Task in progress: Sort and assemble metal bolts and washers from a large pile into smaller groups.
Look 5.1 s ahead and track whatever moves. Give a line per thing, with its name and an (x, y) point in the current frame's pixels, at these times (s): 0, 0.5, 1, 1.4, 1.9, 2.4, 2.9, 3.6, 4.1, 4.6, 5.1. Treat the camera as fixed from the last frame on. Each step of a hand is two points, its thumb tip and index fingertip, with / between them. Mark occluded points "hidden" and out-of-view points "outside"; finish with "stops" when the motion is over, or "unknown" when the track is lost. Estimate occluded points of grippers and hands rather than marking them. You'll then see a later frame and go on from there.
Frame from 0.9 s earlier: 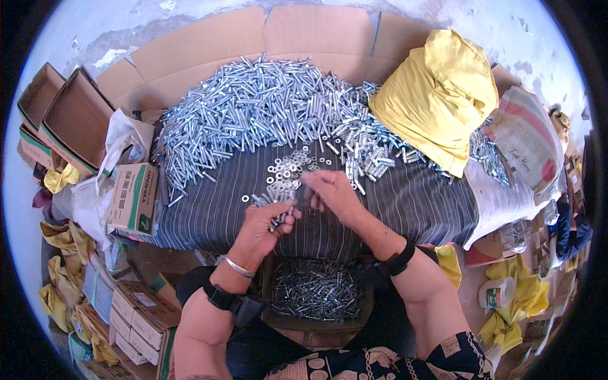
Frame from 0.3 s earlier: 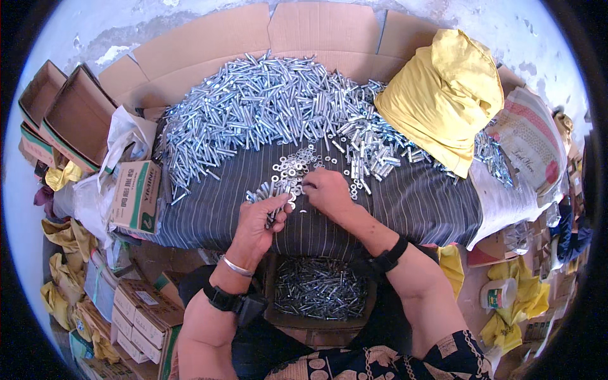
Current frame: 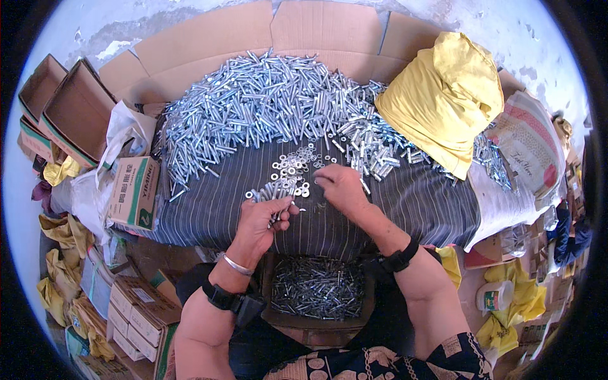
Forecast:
bunch of silver bolts: (270, 196) (274, 194) (282, 196) (282, 194) (285, 194) (285, 193) (286, 193) (286, 195) (285, 195) (291, 196) (290, 196)
sleeved anchor bolt: hidden hidden (300, 195) (305, 192) (308, 191) (309, 190) (307, 192) (308, 192) (306, 192) (313, 195) (311, 195)
left hand: (289, 198)/(291, 200) (290, 197)/(292, 200) (299, 201)/(300, 202) (299, 198)/(300, 201) (304, 198)/(306, 199) (305, 198)/(305, 199) (306, 198)/(305, 198) (307, 199)/(306, 199) (305, 198)/(305, 199) (310, 201)/(311, 203) (309, 203)/(310, 203)
right hand: (316, 183)/(315, 177) (313, 190)/(311, 185) (322, 180)/(323, 177) (321, 184)/(321, 181) (320, 183)/(322, 181) (316, 184)/(314, 186) (315, 185)/(315, 184) (318, 189)/(320, 188) (334, 189)/(337, 187) (328, 184)/(331, 186) (323, 188)/(320, 184)

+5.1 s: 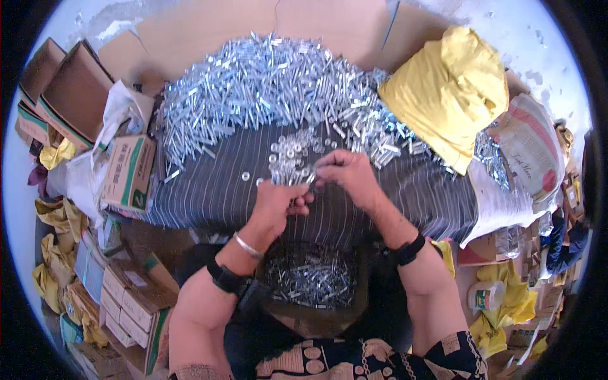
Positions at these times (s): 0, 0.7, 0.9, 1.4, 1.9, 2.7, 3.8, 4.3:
bunch of silver bolts: (288, 179) (289, 170) (286, 186) (301, 217) (281, 184) (289, 185) (271, 177) (273, 178)
sleeved anchor bolt: (310, 179) (311, 171) (310, 183) (320, 252) hidden hidden hidden hidden
short metal sleeve: hidden hidden hidden hidden (346, 154) (327, 159) hidden hidden
left hand: (307, 187)/(308, 186) (307, 182)/(303, 183) (304, 190)/(302, 186) (313, 231)/(307, 231) (299, 188)/(305, 189) (306, 193)/(309, 193) (291, 183)/(295, 183) (290, 183)/(293, 186)
right hand: (322, 171)/(319, 168) (339, 140)/(331, 157) (324, 152)/(302, 155) (358, 147)/(361, 148) (347, 159)/(354, 158) (338, 158)/(334, 154) (316, 167)/(316, 161) (317, 171)/(315, 171)

